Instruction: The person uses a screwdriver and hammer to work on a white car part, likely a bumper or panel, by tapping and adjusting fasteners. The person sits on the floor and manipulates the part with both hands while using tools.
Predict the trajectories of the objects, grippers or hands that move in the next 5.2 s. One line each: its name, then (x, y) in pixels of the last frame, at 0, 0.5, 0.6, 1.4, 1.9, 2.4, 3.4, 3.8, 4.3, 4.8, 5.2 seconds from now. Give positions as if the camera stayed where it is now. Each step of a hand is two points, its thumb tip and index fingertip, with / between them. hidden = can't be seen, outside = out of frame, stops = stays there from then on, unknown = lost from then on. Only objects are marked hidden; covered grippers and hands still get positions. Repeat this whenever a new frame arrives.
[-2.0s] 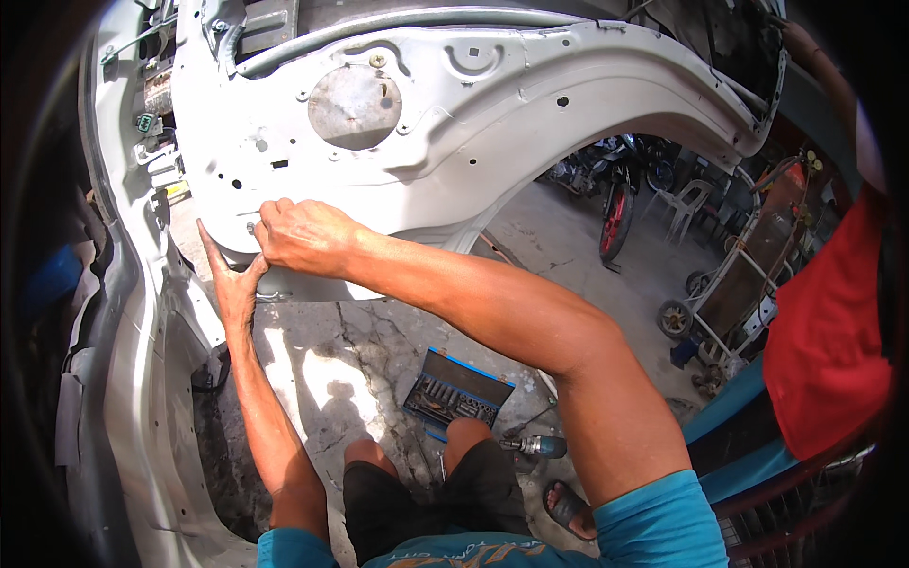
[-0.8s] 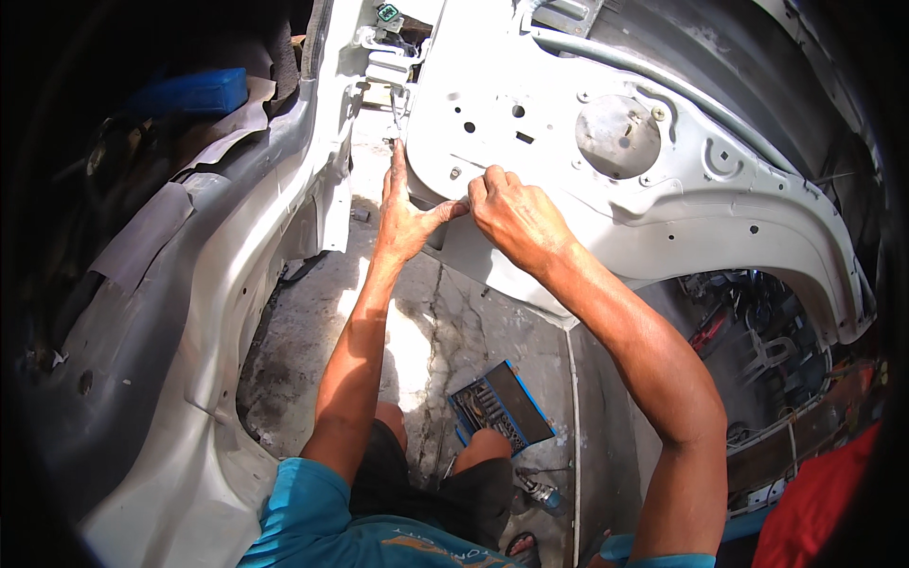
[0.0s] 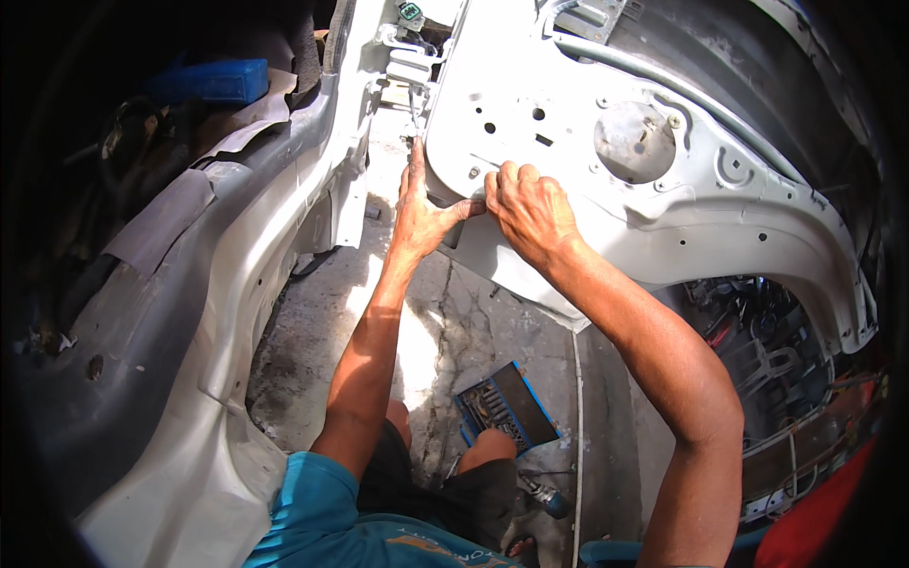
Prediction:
small metal bolt: hidden hidden hidden hidden hidden hidden hidden hidden (494, 185) (473, 186) (457, 186)
left hand: (483, 211)/(412, 137) (482, 210)/(412, 138) (482, 210)/(411, 138) (479, 209)/(409, 137) (476, 206)/(410, 136) (474, 205)/(409, 141) (464, 205)/(466, 165) (460, 206)/(467, 170) (482, 195)/(491, 177) (496, 197)/(496, 186) (493, 198)/(500, 186)
right hand: (503, 198)/(513, 193) (508, 201)/(518, 195) (506, 200)/(518, 195) (503, 207)/(511, 196) (504, 210)/(512, 199) (502, 214)/(515, 204) (489, 207)/(493, 191) (488, 203)/(494, 188) (502, 214)/(509, 200) (619, 171)/(634, 143) (581, 169)/(604, 178)

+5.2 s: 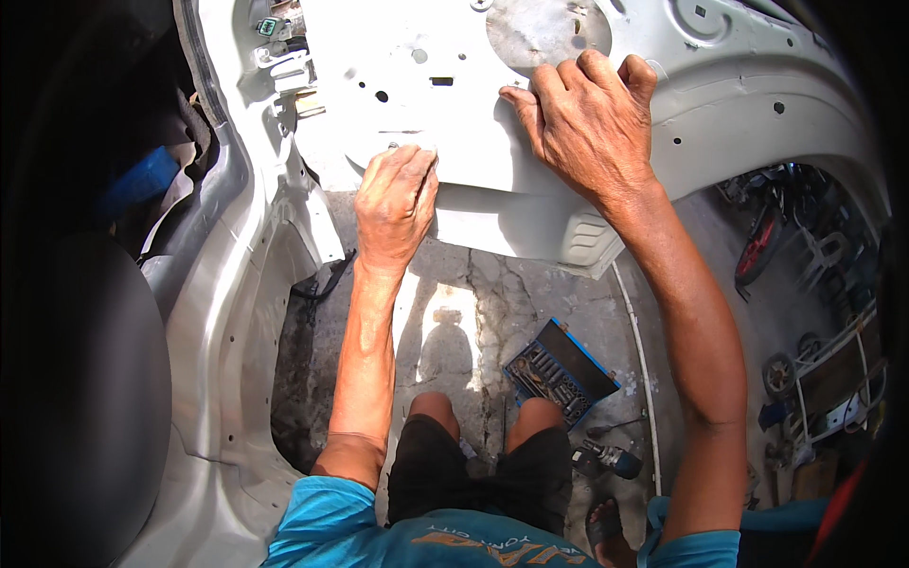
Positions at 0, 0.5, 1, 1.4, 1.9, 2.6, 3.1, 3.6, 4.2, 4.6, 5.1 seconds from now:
yellow-handled screwdriver: hidden hidden (437, 432) (432, 425) (384, 326) (330, 199) (348, 207) (433, 231) (475, 168) (418, 110) (440, 162)
small metal bolt: (393, 168) (374, 177) (414, 399) hidden hidden hidden hidden hidden hidden hidden hidden
white car door: (611, 82) (607, 82) (489, 228) (548, 191) (607, 87) (624, 74) (621, 75) (622, 75) (615, 74) (626, 75) (612, 71)
left hand: (434, 165)/(433, 150) (373, 186)/(369, 179) (409, 394)/(411, 396) (443, 428)/(425, 426) (364, 317)/(357, 312) (316, 188)/(318, 191) (385, 203)/(360, 199) (471, 246)/(443, 233) (490, 153)/(467, 157) (446, 105)/(430, 129) (457, 149)/(441, 148)
right hand: (515, 93)/(552, 93) (515, 86)/(550, 84) (531, 262)/(553, 237) (487, 425)/(499, 413) (533, 80)/(560, 67) (523, 86)/(558, 90) (521, 83)/(555, 86) (511, 80)/(555, 87) (514, 79)/(562, 96) (509, 83)/(557, 97) (501, 82)/(541, 98)

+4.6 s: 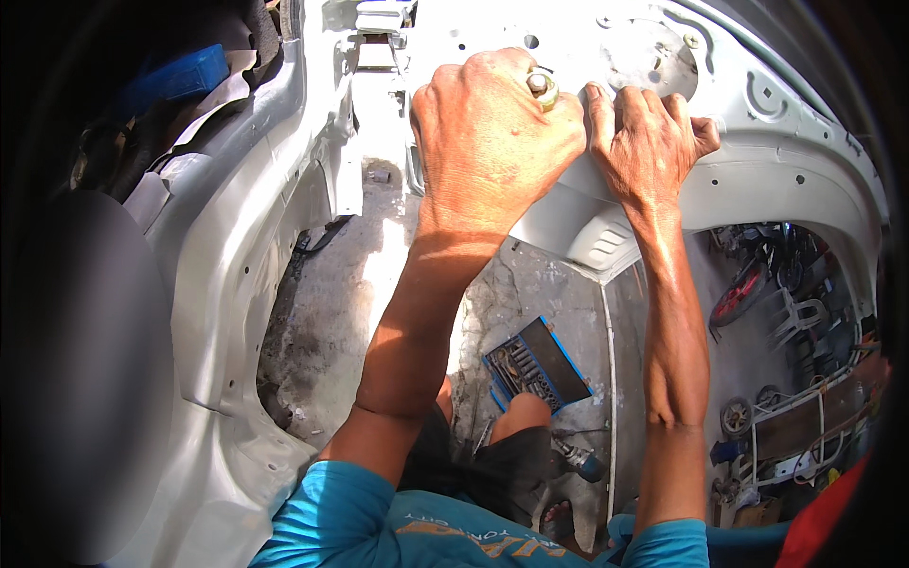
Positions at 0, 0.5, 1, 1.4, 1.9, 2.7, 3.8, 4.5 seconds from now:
yellow-handled screwdriver: (540, 89) (545, 141) (498, 206) (541, 187) (505, 199) (493, 201) (508, 193) hidden
white car door: (683, 116) (673, 110) (669, 111) (689, 121) (665, 111) (657, 108) (679, 118) (682, 118)
left hand: (549, 94)/(526, 109) (543, 134)/(530, 129) (517, 221)/(514, 211) (546, 202)/(547, 187) (523, 218)/(523, 205) (523, 221)/(520, 211) (532, 211)/(526, 198) (410, 374)/(397, 379)
right hand: (585, 91)/(617, 115) (580, 88)/(605, 112) (575, 90)/(606, 112) (582, 90)/(616, 116) (564, 86)/(600, 111) (568, 85)/(607, 112) (577, 87)/(620, 115) (585, 84)/(626, 113)

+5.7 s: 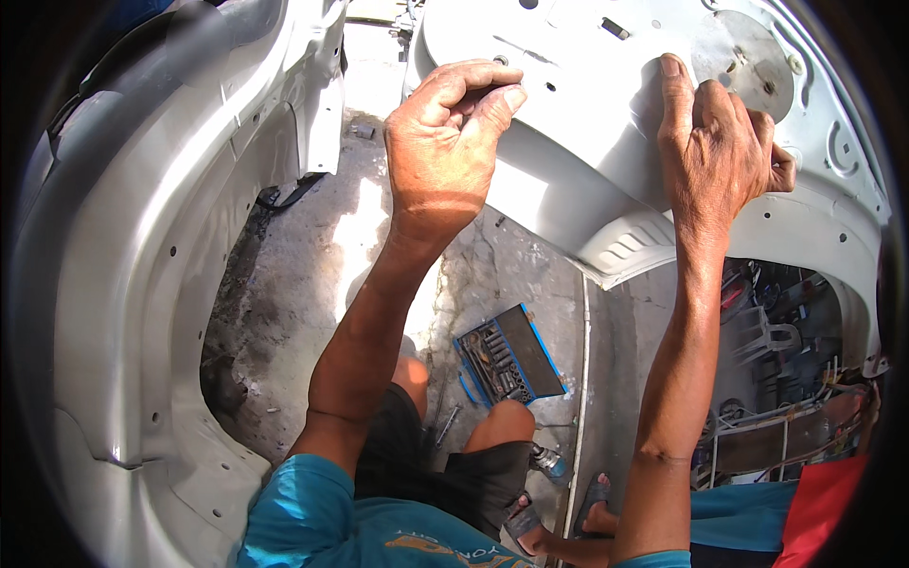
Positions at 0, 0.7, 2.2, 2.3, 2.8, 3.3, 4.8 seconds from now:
small metal bolt: (520, 84) (538, 89) (525, 88) (527, 88) (528, 82) (523, 88) (529, 92)
white car door: (764, 142) (761, 139) (754, 143) (755, 145) (754, 140) (750, 140) (725, 128)
left hand: (522, 103)/(517, 72) (529, 104)/(534, 82) (514, 102)/(517, 84) (515, 102)/(519, 84) (510, 102)/(524, 80) (504, 108)/(523, 87) (520, 101)/(524, 85)
right hand: (656, 70)/(693, 112) (647, 66)/(686, 112) (666, 73)/(690, 93) (667, 72)/(690, 93) (666, 66)/(687, 88) (662, 63)/(687, 91) (636, 65)/(655, 101)

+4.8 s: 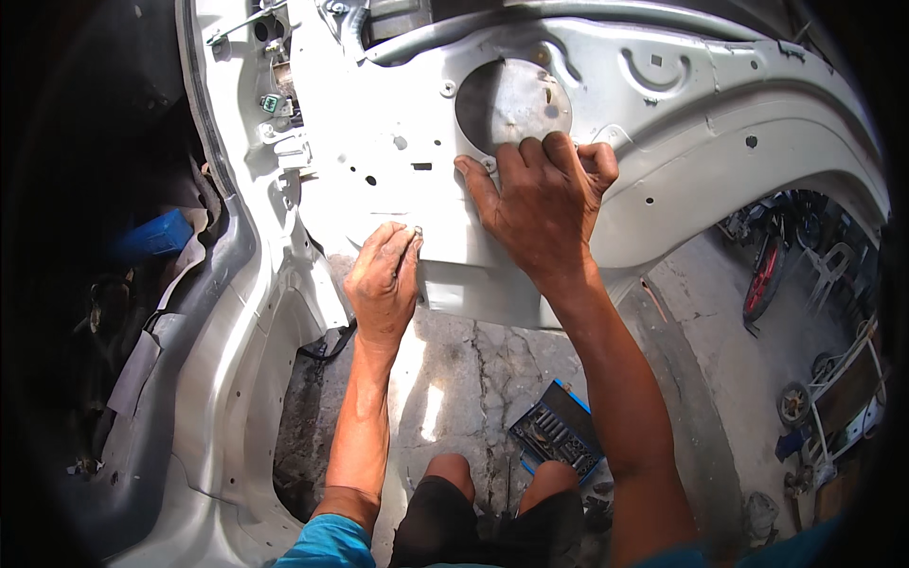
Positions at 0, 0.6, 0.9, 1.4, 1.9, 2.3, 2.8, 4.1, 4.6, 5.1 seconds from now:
white car door: (575, 149) (582, 135) (604, 154) (590, 156) (601, 157) (608, 151) (634, 130) (518, 292) stops
right hand: (469, 164)/(505, 177) (475, 175)/(518, 177) outside outside outside (459, 122)/(484, 52) (448, 249)/(437, 236) unknown

